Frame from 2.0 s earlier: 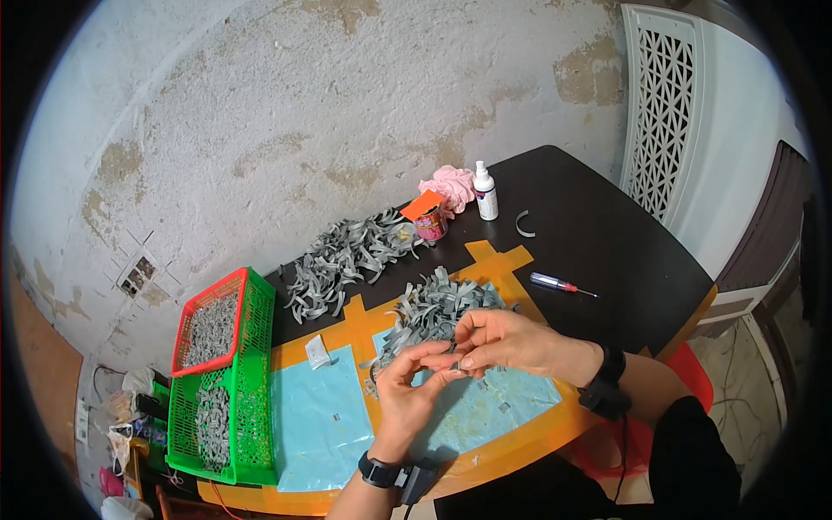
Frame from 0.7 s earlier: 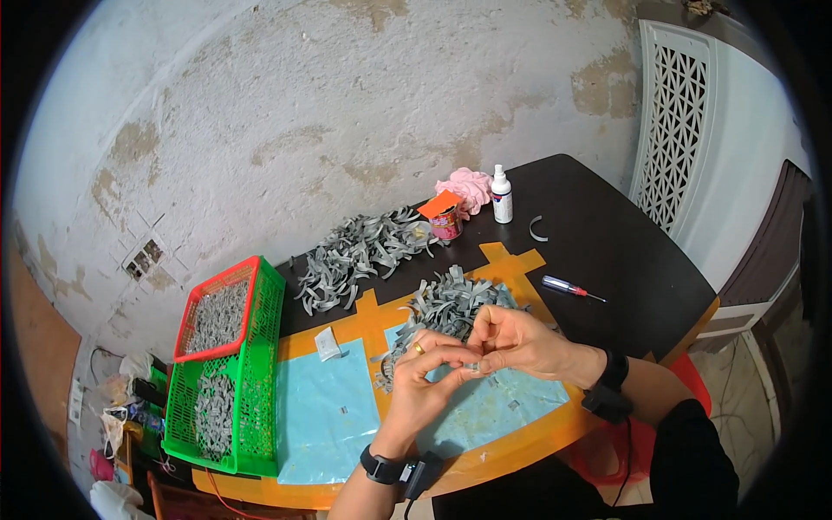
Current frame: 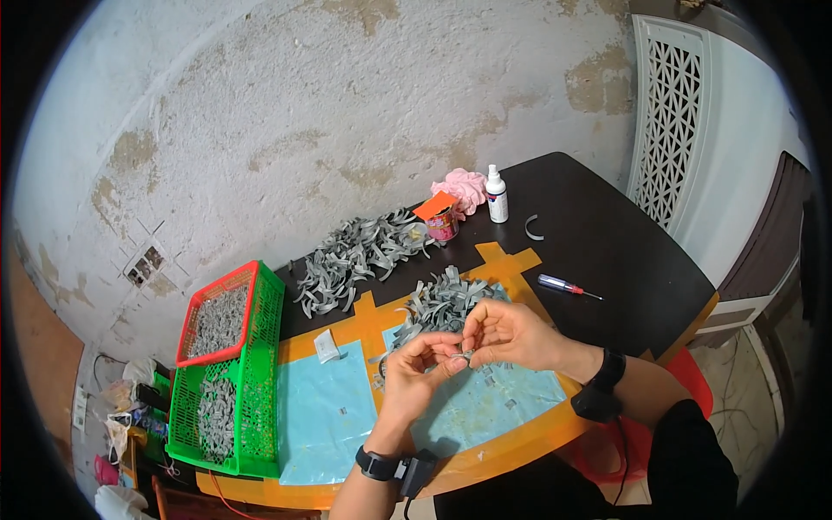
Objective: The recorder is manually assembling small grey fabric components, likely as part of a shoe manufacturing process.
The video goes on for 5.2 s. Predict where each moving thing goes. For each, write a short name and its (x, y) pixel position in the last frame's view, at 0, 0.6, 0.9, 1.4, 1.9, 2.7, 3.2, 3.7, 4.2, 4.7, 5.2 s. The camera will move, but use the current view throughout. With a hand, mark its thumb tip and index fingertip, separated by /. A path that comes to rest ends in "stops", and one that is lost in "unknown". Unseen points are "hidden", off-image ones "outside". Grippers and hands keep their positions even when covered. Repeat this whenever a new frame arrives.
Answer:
grey fabric strip with small buckle: (464, 356) (466, 356) (467, 358) (480, 352) (359, 333) hidden hidden hidden hidden hidden hidden
left hand: (467, 360)/(462, 342) (463, 360)/(460, 354) (463, 358)/(463, 353) (477, 353)/(476, 351) (349, 328)/(348, 328) (468, 378)/(471, 363) (478, 370)/(473, 359) (469, 350)/(468, 336) (450, 341)/(456, 331) (455, 342)/(461, 338) (461, 347)/(461, 334)
right hand: (477, 364)/(474, 337) (476, 364)/(469, 347) (478, 361)/(469, 348) (486, 354)/(481, 345) (487, 317)/(485, 305) (508, 349)/(508, 344) (503, 356)/(501, 352) (491, 318)/(490, 314) (487, 330)/(487, 327) (484, 337)/(480, 330) (488, 329)/(479, 312)

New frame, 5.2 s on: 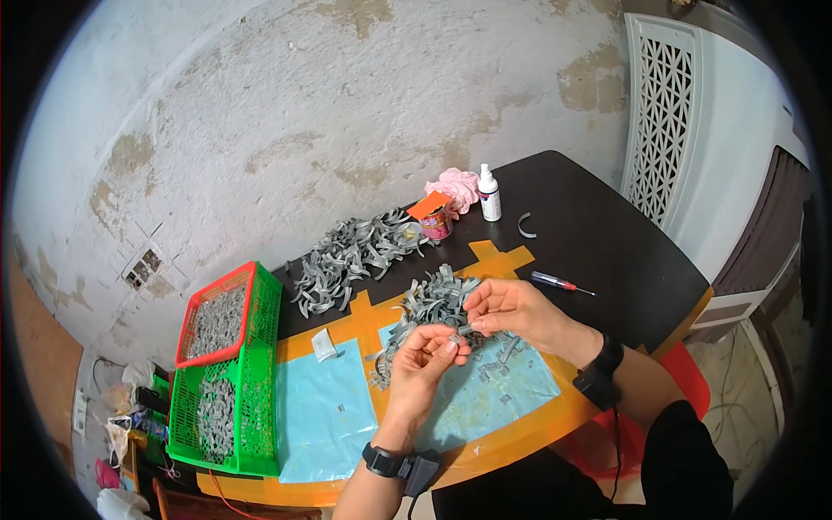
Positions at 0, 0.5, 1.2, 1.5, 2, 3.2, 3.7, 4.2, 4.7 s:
grey fabric strip: (464, 330) (468, 338) (469, 342) (469, 342) (466, 338) (472, 351) (472, 355) stops
left hand: (455, 343)/(454, 330) (461, 347)/(461, 334) (464, 349)/(465, 338) (465, 347)/(467, 337) (464, 347)/(468, 334) (466, 354)/(469, 343) (464, 357)/(469, 348) (467, 357)/(468, 349) (471, 356)/(473, 351)
right hand: (481, 325)/(472, 309) (481, 334)/(471, 316) (479, 338)/(473, 318) (479, 340)/(474, 319) (474, 340)/(470, 320) (486, 346)/(484, 347) (490, 351)/(488, 350) (486, 350)/(485, 346) (486, 356)/(486, 354)

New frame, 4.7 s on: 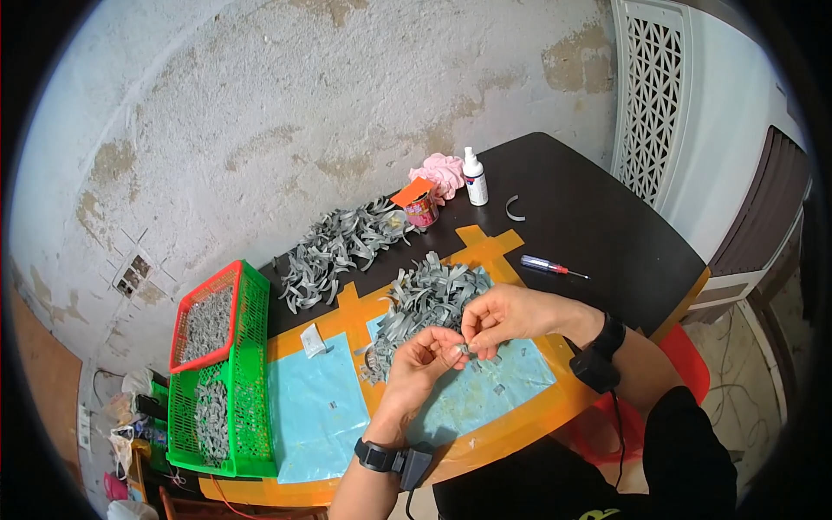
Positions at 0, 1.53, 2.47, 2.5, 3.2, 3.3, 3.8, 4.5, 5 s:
grey fabric strip: (464, 348) (453, 336) (455, 337) (455, 336) (459, 346) (458, 343) (446, 340) (452, 342) (452, 344)
left hand: (461, 347)/(464, 341) (453, 345)/(453, 331) (451, 338)/(461, 328) (451, 337)/(461, 328) (459, 350)/(466, 345) (458, 348)/(464, 340) (459, 342)/(448, 329) (461, 352)/(455, 334) (463, 353)/(455, 332)
right hand: (477, 347)/(476, 344) (467, 336)/(467, 322) (462, 335)/(457, 326) (462, 334)/(457, 326) (467, 342)/(463, 336) (467, 337)/(463, 333) (465, 337)/(456, 336) (463, 336)/(456, 322) (461, 336)/(459, 320)

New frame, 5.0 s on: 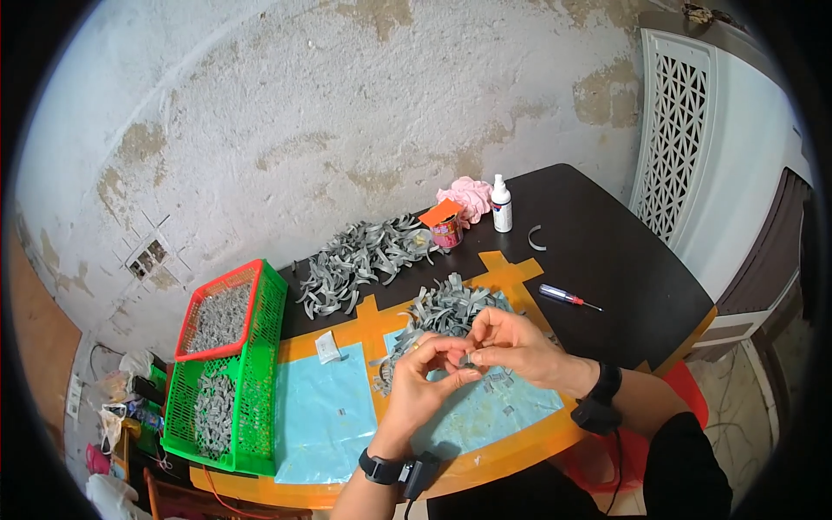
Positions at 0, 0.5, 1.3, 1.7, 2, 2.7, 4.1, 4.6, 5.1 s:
grey fabric strip: (468, 363) (467, 367) (468, 363) (468, 359) (467, 359) (468, 359) (267, 337) hidden hidden
left hand: (478, 373)/(472, 352) (473, 374)/(469, 358) (473, 373)/(464, 359) (465, 363)/(461, 359) (463, 359)/(464, 359) (463, 357)/(466, 356) (255, 336)/(259, 336) (263, 377)/(260, 365) (470, 355)/(470, 355)
right hand: (479, 356)/(478, 341) (480, 364)/(491, 344) (480, 364)/(484, 341) (478, 369)/(477, 347) (474, 367)/(471, 352) (478, 362)/(473, 351) (503, 320)/(505, 314) (491, 339)/(496, 334) (480, 334)/(482, 330)

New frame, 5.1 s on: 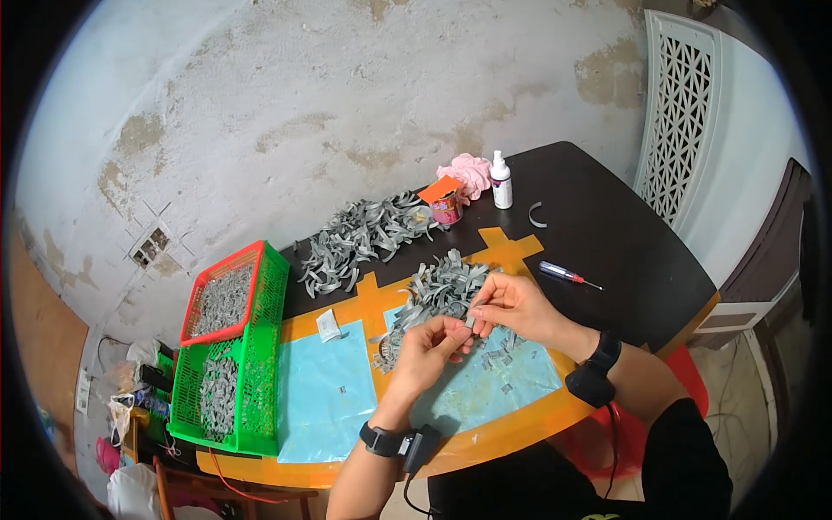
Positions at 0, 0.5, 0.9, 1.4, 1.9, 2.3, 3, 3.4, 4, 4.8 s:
left hand: (469, 331)/(470, 330) (451, 327)/(446, 322) (460, 331)/(460, 336) (462, 333)/(459, 335) (470, 345)/(462, 339) (469, 353)/(464, 341) (468, 358)/(467, 346) (471, 354)/(468, 345) (462, 317)/(473, 314) (444, 321)/(451, 308)
right hand: (479, 309)/(482, 305) (479, 305)/(479, 304) (480, 307)/(474, 310) (486, 306)/(484, 300) (477, 329)/(472, 329) (477, 321)/(471, 318) (480, 319)/(471, 316) (480, 323)/(471, 319) (483, 321)/(475, 317) (481, 316)/(474, 306)

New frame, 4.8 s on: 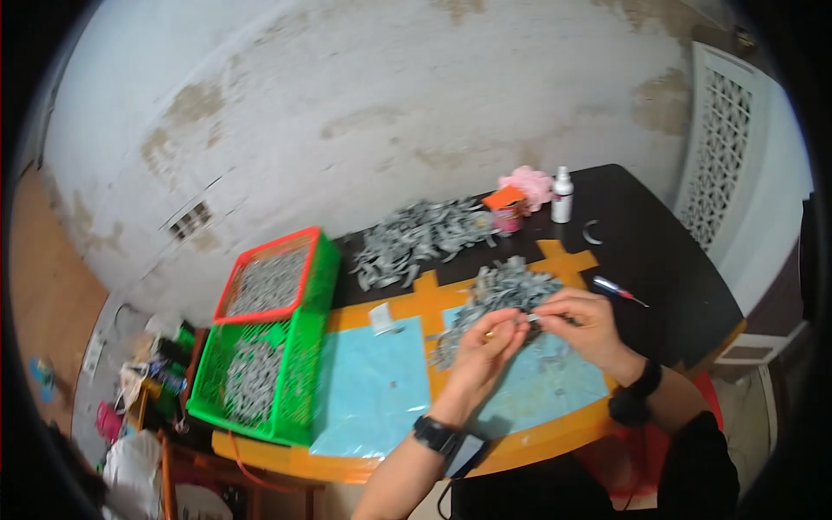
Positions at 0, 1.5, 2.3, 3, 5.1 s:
grey fabric strip: (533, 317) (537, 329) (539, 337) (535, 334) (545, 350)
left hand: (514, 323)/(520, 311) (536, 341)/(530, 322) (539, 346)/(541, 330) (543, 343)/(542, 325) (539, 347)/(540, 342)
right hand: (551, 320)/(546, 311) (551, 331)/(546, 325) (554, 335)/(554, 328) (547, 335)/(548, 334) (557, 345)/(553, 344)

